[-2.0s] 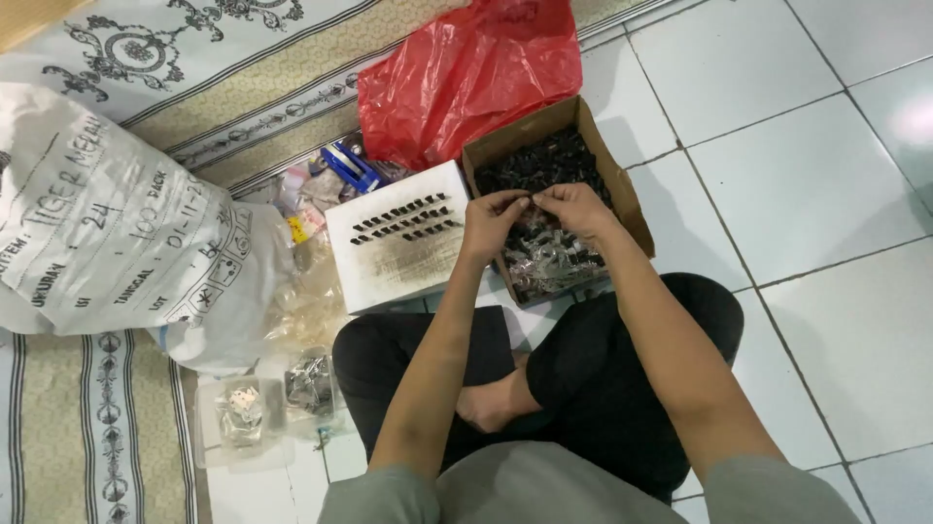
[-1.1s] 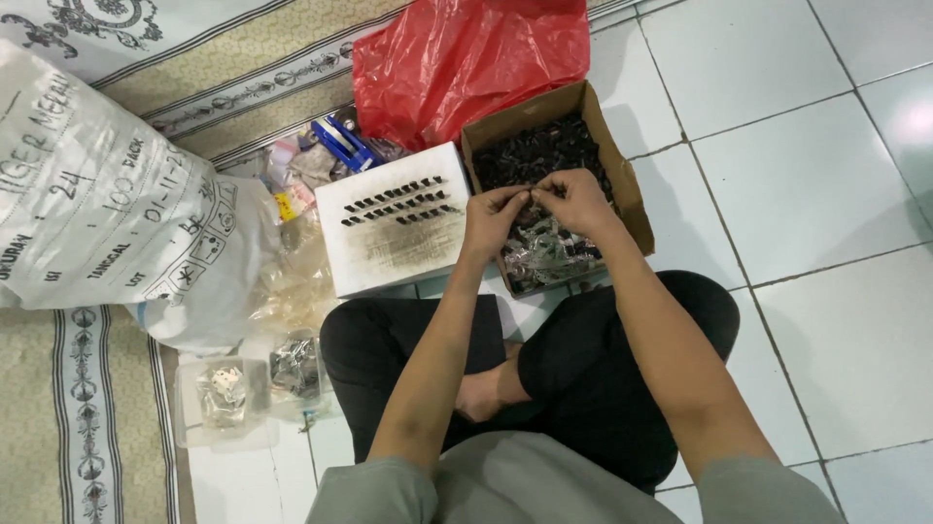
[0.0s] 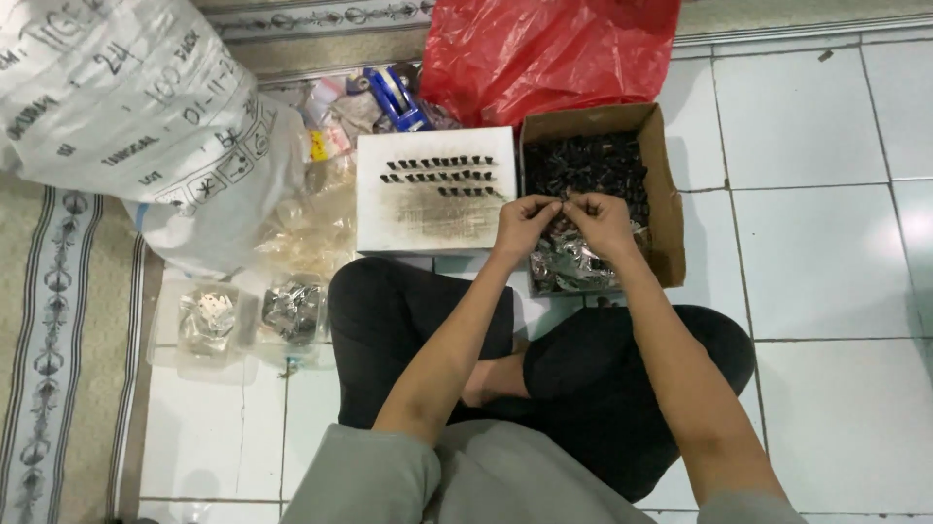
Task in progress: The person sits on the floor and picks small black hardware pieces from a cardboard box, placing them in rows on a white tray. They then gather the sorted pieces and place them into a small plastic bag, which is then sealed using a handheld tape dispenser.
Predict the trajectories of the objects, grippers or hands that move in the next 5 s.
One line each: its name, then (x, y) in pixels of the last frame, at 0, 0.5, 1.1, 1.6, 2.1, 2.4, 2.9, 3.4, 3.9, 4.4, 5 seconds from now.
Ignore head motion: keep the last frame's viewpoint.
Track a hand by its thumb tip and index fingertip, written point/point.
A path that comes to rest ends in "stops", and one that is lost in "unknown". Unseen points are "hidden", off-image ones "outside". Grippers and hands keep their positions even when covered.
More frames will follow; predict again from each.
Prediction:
small black hardware piece: (563, 201) (523, 205) (434, 194) stops
left hand: (559, 201)/(560, 197) (515, 204)/(519, 196) (418, 220)/(413, 199) (427, 219)/(422, 198) (431, 223)/(425, 200) (427, 223)/(417, 199) (543, 208)/(551, 196) (572, 204)/(572, 203) (572, 179)/(576, 171) (580, 187)/(580, 183) (565, 187)/(560, 189)
right hand: (565, 202)/(566, 206) (519, 214)/(524, 206) (440, 198)/(437, 188) (444, 201)/(442, 193) (444, 204)/(441, 190) (455, 191)/(454, 177) (639, 229)/(653, 225) (635, 191)/(638, 186) (592, 204)/(588, 214) (588, 189)/(589, 186) (596, 185)/(597, 185)

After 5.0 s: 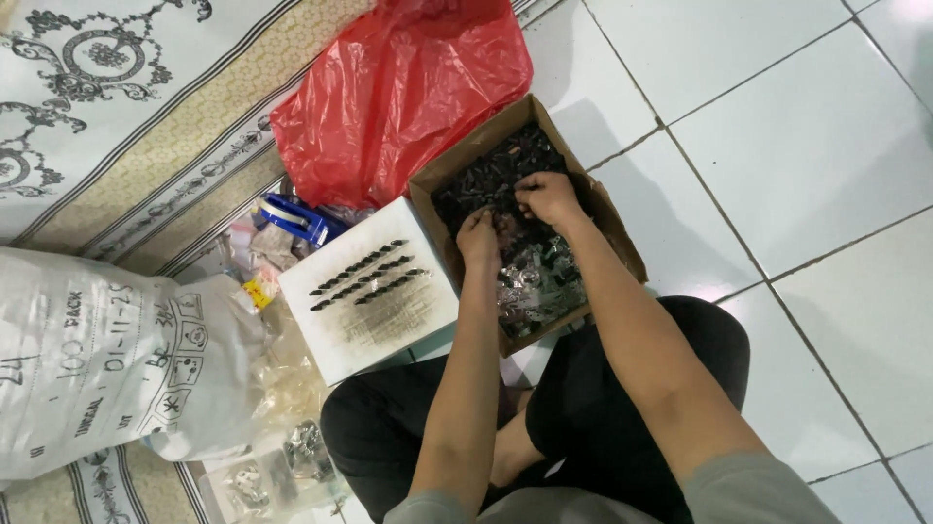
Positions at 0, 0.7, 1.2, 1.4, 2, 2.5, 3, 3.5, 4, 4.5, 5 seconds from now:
small black hardware piece: (488, 213) (501, 199) (498, 195) (496, 196) (500, 196) (487, 188) (431, 247) (350, 297) (342, 308) stops
left hand: (487, 208)/(488, 208) (498, 201)/(499, 197) (499, 198)/(500, 194) (492, 198)/(495, 193) (494, 196)/(496, 196) (480, 187)/(482, 185) (410, 280)/(404, 261) (338, 355)/(323, 332) (330, 357)/(317, 332) (338, 355)/(324, 330) (375, 331)/(372, 307)
right hand: (514, 193)/(519, 187) (509, 195)/(509, 196) (504, 189)/(503, 192) (501, 193)/(500, 194) (507, 191)/(505, 195) (488, 191)/(487, 190) (427, 252)/(426, 244) (348, 307)/(345, 305) (356, 304)/(352, 301) (353, 311)/(343, 299) (494, 229)/(498, 211)

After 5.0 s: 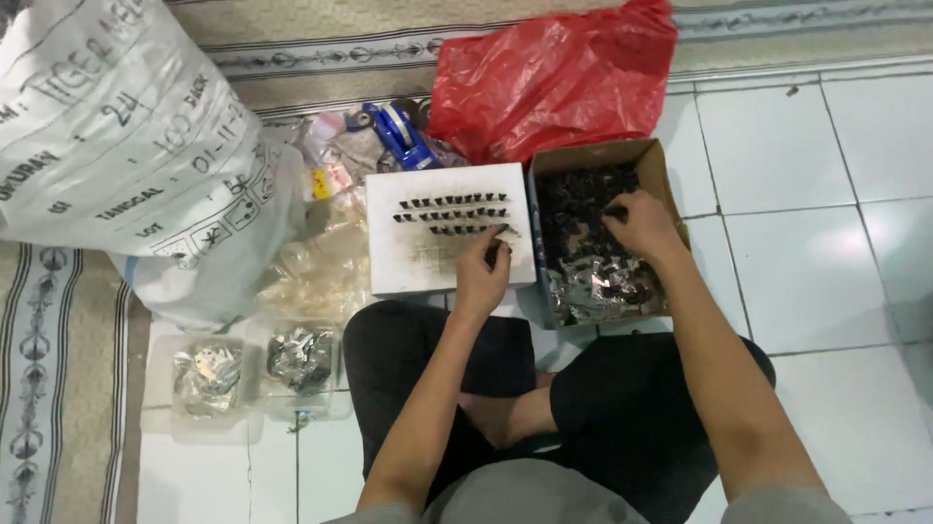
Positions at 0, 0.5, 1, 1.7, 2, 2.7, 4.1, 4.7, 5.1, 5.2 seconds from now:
small black hardware piece: hidden hidden hidden (563, 206) (570, 205) (583, 191) (612, 184) stops
left hand: (505, 244)/(501, 227) (566, 224)/(567, 220) (569, 230)/(567, 229) (576, 201)/(575, 203) (579, 201)/(577, 201) (579, 190)/(577, 190) (614, 183)/(615, 177) stops
right hand: (604, 218)/(608, 207) (638, 230)/(633, 220) (653, 205)/(648, 200) (590, 230)/(587, 230) (579, 235)/(579, 234) (604, 184)/(598, 188) (629, 182)/(617, 186) (628, 183)/(623, 183) stops

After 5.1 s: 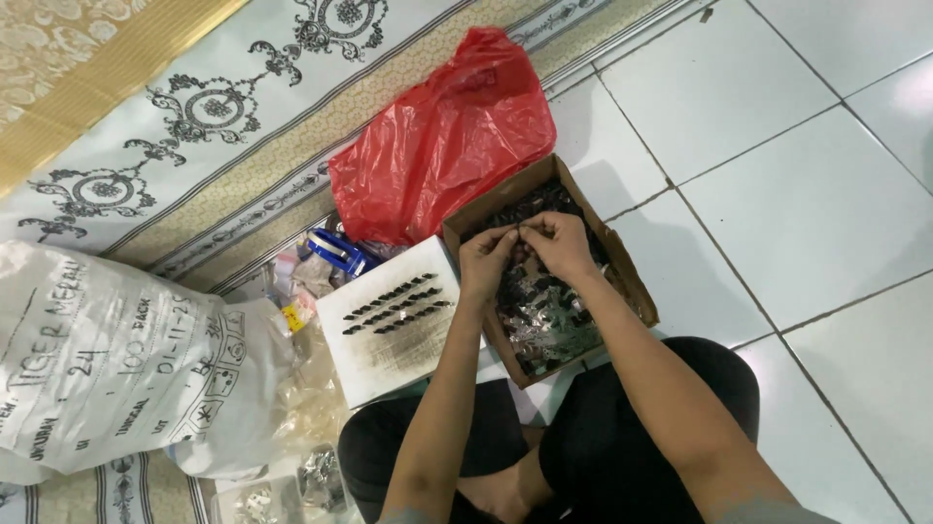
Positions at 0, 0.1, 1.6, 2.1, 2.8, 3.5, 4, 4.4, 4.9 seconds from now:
small black hardware piece: (518, 227) (517, 222) (363, 329) (366, 329) (367, 322) stops
left hand: (515, 227)/(516, 221) (515, 226)/(515, 219) (352, 368)/(342, 349) (356, 362)/(347, 341) (355, 365)/(345, 346) (491, 280)/(492, 267) (527, 259)/(519, 260) (492, 243)/(491, 238) (489, 250)/(490, 249)
right hand: (522, 224)/(518, 224) (523, 223)/(519, 222) (372, 327)/(370, 322) (375, 326)/(372, 321) (377, 323)/(369, 310) (566, 269)/(570, 256) (548, 233)/(557, 225) (520, 249)/(525, 250) (521, 251)/(520, 255)

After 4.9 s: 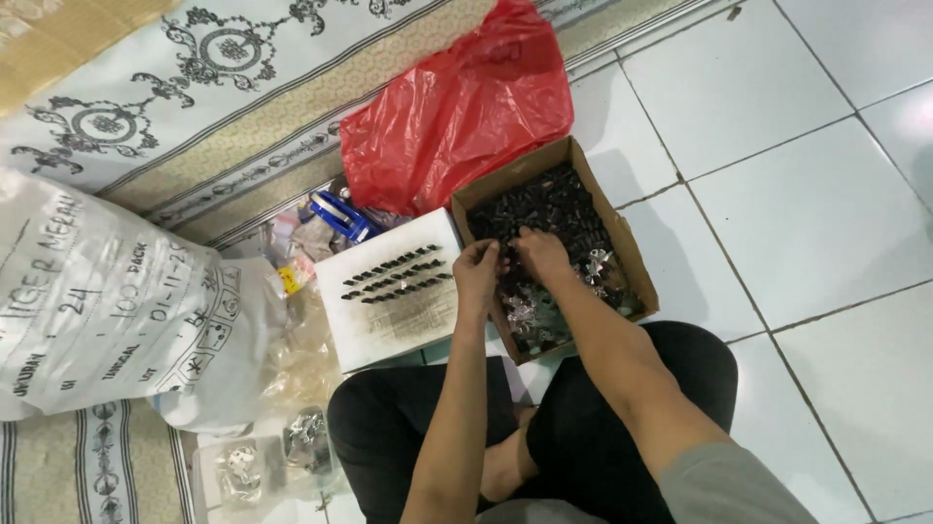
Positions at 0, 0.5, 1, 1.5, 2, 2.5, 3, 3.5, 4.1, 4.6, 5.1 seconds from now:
small black hardware piece: (496, 245) (477, 252) (500, 240) (504, 233) (513, 241) (515, 244) (509, 234) (510, 228) (512, 232) (479, 261) (360, 313)
left hand: (494, 244)/(495, 243) (481, 250)/(482, 250) (492, 243)/(491, 237) (498, 236)/(493, 227) (512, 248)/(508, 237) (509, 251)/(509, 241) (506, 241)/(504, 231) (505, 236)/(506, 224) (507, 235)/(506, 228) (474, 270)/(474, 256) (354, 341)/(346, 323)
right hand: (524, 248)/(522, 252) (525, 252)/(524, 254) (510, 237)/(507, 242) (515, 232)/(510, 239) (518, 237)/(516, 235) (521, 244)/(519, 243) (516, 235)/(512, 235) (518, 230)/(513, 231) (514, 236)/(512, 231) (483, 265)/(485, 257) (365, 314)/(361, 307)

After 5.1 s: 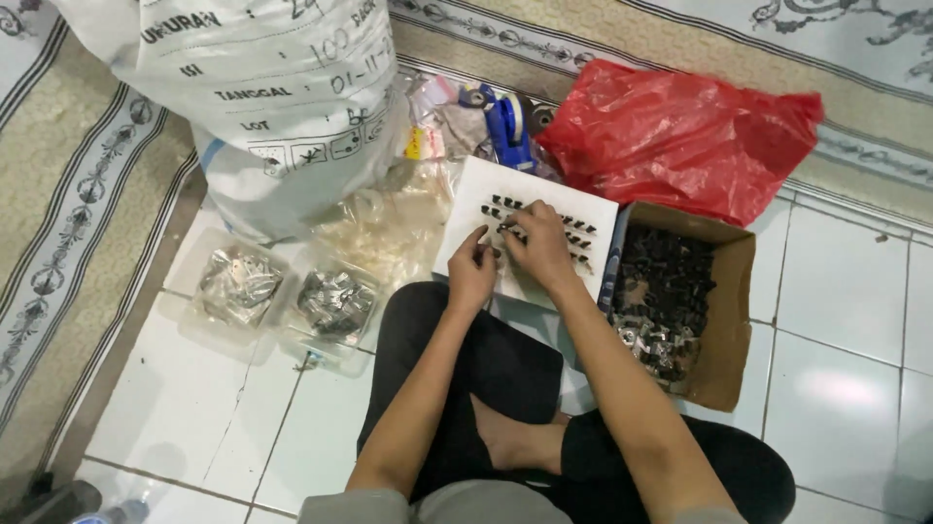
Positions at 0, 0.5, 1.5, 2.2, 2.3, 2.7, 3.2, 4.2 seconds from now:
small black hardware piece: hidden hidden hidden hidden hidden (645, 278) (705, 276) (731, 267)
left hand: (488, 250)/(486, 228) (483, 244)/(481, 221) (541, 250)/(538, 225) (640, 282)/(635, 279) (634, 284)/(628, 282) (656, 286)/(645, 283) (693, 272)/(691, 273) (722, 263)/(719, 261)
right hand: (507, 233)/(508, 224) (494, 226)/(496, 220) (555, 237)/(561, 225) (701, 317)/(696, 308) (719, 308)/(714, 300) (708, 296)/(699, 294) (722, 283)/(713, 277) (749, 274)/(739, 267)

